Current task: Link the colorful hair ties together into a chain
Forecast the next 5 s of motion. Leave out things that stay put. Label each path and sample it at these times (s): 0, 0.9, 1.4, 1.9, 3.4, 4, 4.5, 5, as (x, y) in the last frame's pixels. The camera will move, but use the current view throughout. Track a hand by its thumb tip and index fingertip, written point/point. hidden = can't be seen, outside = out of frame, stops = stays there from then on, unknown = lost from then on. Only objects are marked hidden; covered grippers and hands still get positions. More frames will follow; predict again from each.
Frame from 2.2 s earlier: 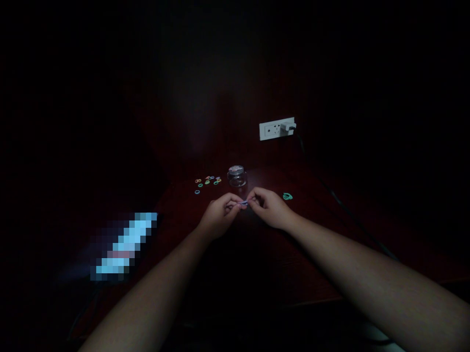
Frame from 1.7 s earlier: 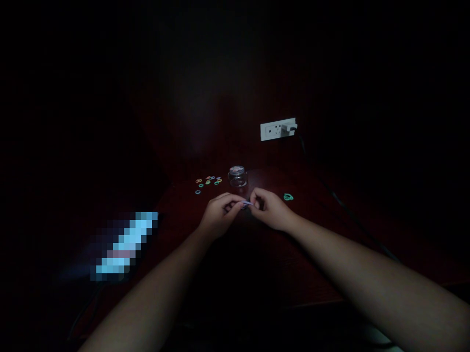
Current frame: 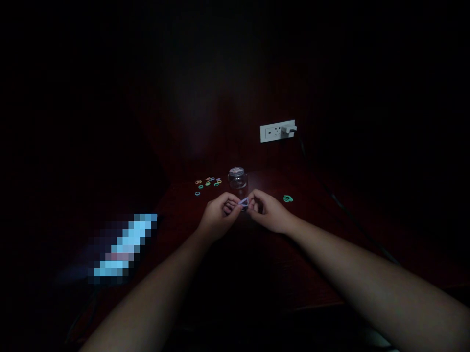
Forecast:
right hand: (250, 213)/(248, 207) (249, 204)/(249, 210) (251, 202)/(247, 203) (251, 204)/(249, 206) (251, 205)/(254, 208) (249, 206)/(252, 209) (249, 202)/(256, 213) (249, 205)/(251, 211)

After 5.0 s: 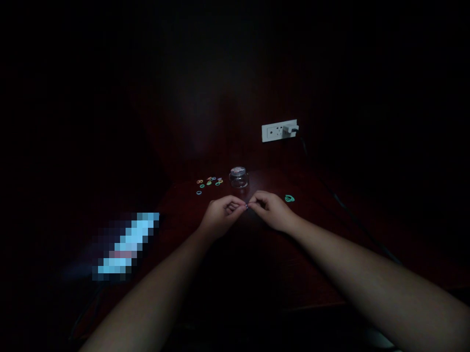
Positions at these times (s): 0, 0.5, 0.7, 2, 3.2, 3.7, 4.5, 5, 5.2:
left hand: (246, 209)/(245, 206) (246, 208)/(246, 206) (246, 209)/(246, 207) (245, 208)/(244, 208) (243, 206)/(240, 214) (244, 207)/(245, 205) (245, 208)/(243, 208) stops
right hand: (250, 205)/(252, 210) (249, 209)/(258, 211) (249, 211)/(258, 211) (249, 206)/(248, 210) (248, 209)/(252, 214) (249, 207)/(249, 212) (248, 214)/(256, 213) (247, 211)/(248, 213) (249, 207)/(250, 211)

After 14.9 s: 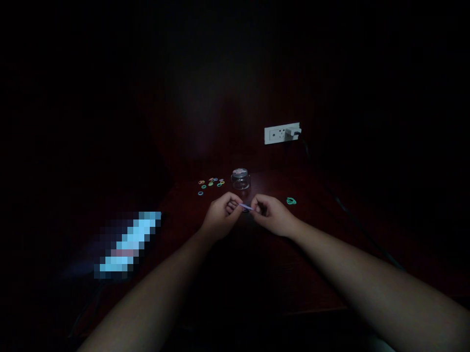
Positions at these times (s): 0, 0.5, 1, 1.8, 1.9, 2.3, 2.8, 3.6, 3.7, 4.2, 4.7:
left hand: (243, 207)/(243, 206) (242, 206)/(241, 205) (247, 210)/(246, 210) (252, 216)/(249, 214) (251, 215)/(249, 213) (250, 215)/(251, 202) (248, 210)/(249, 207) stops
right hand: (253, 215)/(254, 214) (252, 209)/(252, 211) (251, 206)/(251, 212) (249, 205)/(257, 218) (248, 206)/(257, 219) (251, 205)/(255, 214) (251, 208)/(252, 211) (250, 209)/(255, 210) (249, 210)/(256, 210) (250, 210)/(252, 205) (250, 207)/(252, 208)

